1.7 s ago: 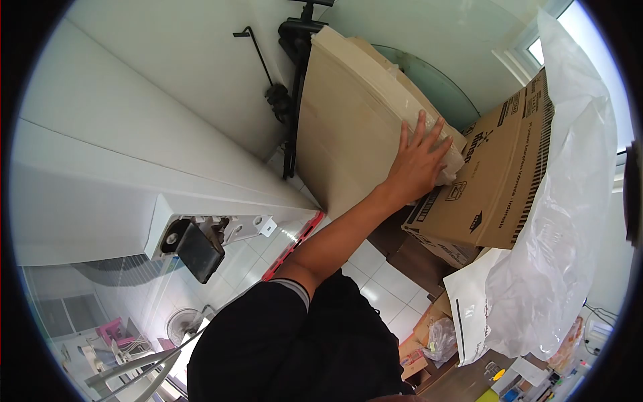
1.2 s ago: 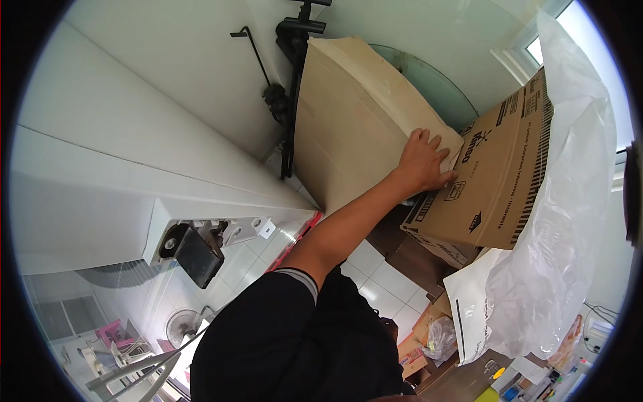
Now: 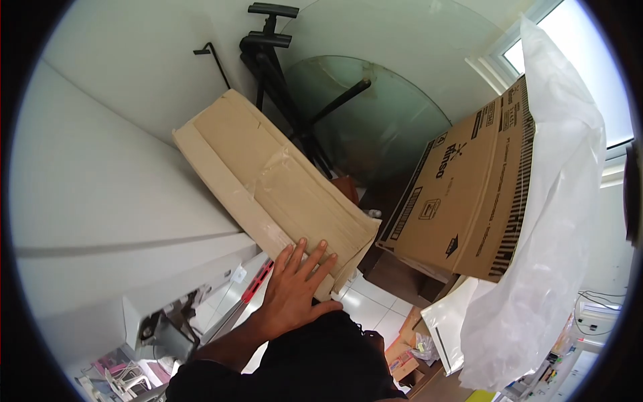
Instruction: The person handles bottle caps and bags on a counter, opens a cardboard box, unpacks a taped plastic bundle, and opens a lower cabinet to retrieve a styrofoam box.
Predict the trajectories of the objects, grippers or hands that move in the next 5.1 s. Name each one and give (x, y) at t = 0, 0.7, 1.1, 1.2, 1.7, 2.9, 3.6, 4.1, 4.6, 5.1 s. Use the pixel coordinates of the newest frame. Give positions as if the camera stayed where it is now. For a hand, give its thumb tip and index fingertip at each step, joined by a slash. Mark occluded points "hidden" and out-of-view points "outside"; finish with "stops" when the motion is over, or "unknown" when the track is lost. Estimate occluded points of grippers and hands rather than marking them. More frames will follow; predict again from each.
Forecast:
tall plain cardboard box: (276, 191) (272, 191) (268, 140) (259, 117) (276, 84) (314, 184) stops
large white plastic bag: (548, 221) (548, 221) (548, 221) (548, 221) (548, 221) (516, 263) (536, 253) stops
left hand: (342, 304)/(334, 257) (344, 300)/(337, 253) (357, 274)/(364, 237) (372, 263)/(376, 224) (433, 277)/(417, 195) outside (338, 305)/(343, 289) (340, 337)/(344, 333) (400, 383)/(395, 382) outside
right hand: (363, 337)/(364, 335) (362, 330)/(363, 328) (364, 323)/(365, 321) (367, 324)/(368, 324) (445, 368)/(444, 365) unknown

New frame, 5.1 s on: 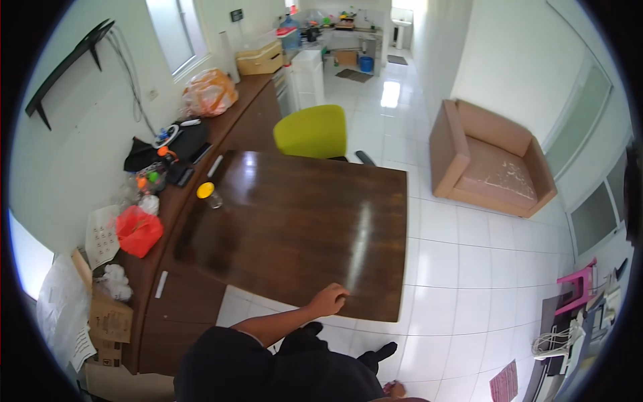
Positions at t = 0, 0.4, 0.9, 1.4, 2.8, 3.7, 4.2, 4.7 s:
left hand: (344, 300)/(345, 294) (377, 303)/(360, 299) (376, 287)/(365, 289) (472, 181)/(469, 173) (360, 95)/(356, 100) (246, 86)/(241, 87) (208, 75)/(202, 77) (220, 70)/(214, 73)
right hand: (398, 379)/(397, 378) (452, 369)/(450, 369) (466, 310)/(464, 313) (488, 234)/(486, 237) (404, 113)/(405, 116) (269, 81)/(269, 83) (207, 60)/(205, 61) (211, 67)/(209, 66)

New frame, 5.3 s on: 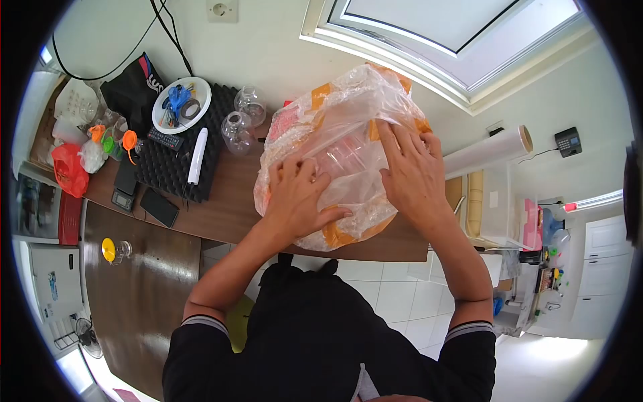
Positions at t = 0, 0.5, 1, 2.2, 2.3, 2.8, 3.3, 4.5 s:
plastic bundle with orange tape: (344, 159) (347, 183) (358, 192) (391, 204) (394, 203) (354, 129) (324, 126) (296, 123)
left hand: (347, 216)/(330, 182) (345, 283)/(324, 245) (342, 280)/(328, 216) (329, 245)/(305, 200) (325, 238)/(308, 204) (294, 129)/(296, 128) (230, 164)/(227, 147) (316, 245)/(317, 222)
right hand: (394, 163)/(386, 130) (411, 225)/(411, 227) (433, 243)/(429, 238) (407, 252)/(407, 242) (393, 255)/(393, 245) (358, 208)/(360, 185) (303, 196)/(314, 168) (349, 304)/(351, 293)

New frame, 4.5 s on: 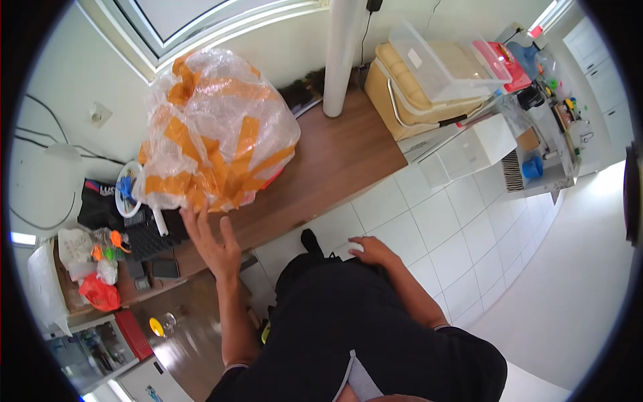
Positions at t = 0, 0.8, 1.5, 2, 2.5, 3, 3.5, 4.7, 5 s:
brown wooden cabinet door: hidden (382, 245) (367, 223) (391, 237) (397, 225) (403, 218) (411, 218) (422, 225) (422, 223)
left hand: (225, 218)/(210, 200) (410, 323)/(405, 306) (339, 230)/(316, 217) (377, 268)/(372, 262) (328, 233)/(312, 233) (308, 211)/(291, 220) (303, 210)/(288, 220) (297, 207)/(280, 219) (296, 206)/(278, 220)
right hand: (350, 252)/(349, 240) (449, 300)/(449, 299) (461, 316)/(461, 316) (408, 265)/(410, 249) (414, 240)/(421, 221) (423, 231)/(427, 213) (425, 227)/(429, 212) (435, 227)/(435, 216) (436, 227)/(437, 216)

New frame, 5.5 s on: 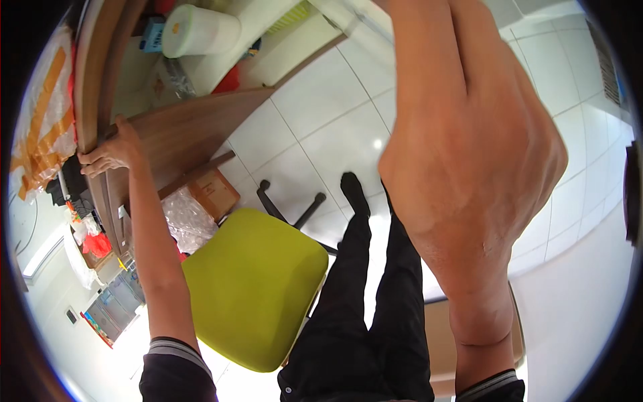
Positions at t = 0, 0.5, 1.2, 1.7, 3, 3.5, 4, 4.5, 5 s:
brown wooden cabinet door: (367, 25) (370, 21) (337, 13) (316, 50) (277, 46) (274, 61) stops
left hand: (120, 114)/(82, 154) (118, 116)/(79, 157) (109, 141)/(70, 162) (228, 264)/(151, 229) (129, 123)/(144, 119) (145, 112)/(155, 98) (497, 3)/(478, 2) unknown
right hand: (463, 68)/outside (450, 51)/outside (331, 175)/(312, 18) (426, 283)/(423, 236) (467, 353)/(465, 345) (505, 329)/(501, 320) unknown

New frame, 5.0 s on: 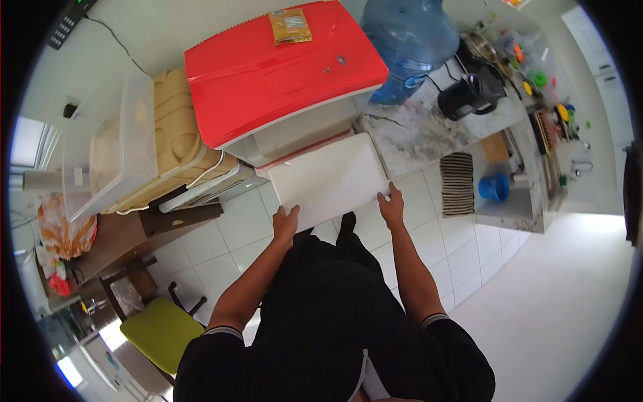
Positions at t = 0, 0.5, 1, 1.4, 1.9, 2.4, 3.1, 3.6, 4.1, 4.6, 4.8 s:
white styrofoam box lid: (329, 181) (330, 181) (326, 181) (280, 247) (283, 262) (283, 262) (282, 255) (287, 242) (328, 186) (329, 181) (329, 180)
left hand: (296, 206)/(291, 208) (289, 203)/(286, 209) (276, 208)/(272, 213) (235, 281)/(241, 276) (238, 284)/(242, 281) (238, 284)/(243, 281) (237, 279)/(242, 276) (240, 268)/(244, 265) (282, 217)/(275, 215) (288, 214)/(279, 206) (287, 214)/(279, 206)
right hand: (378, 193)/(391, 182) (380, 189)/(390, 183) (384, 195)/(393, 185) (343, 250)/(346, 235) (349, 257)/(349, 243) (348, 257)/(348, 243) (349, 253)/(350, 239) (353, 245)/(356, 231) (384, 195)/(389, 186) stops

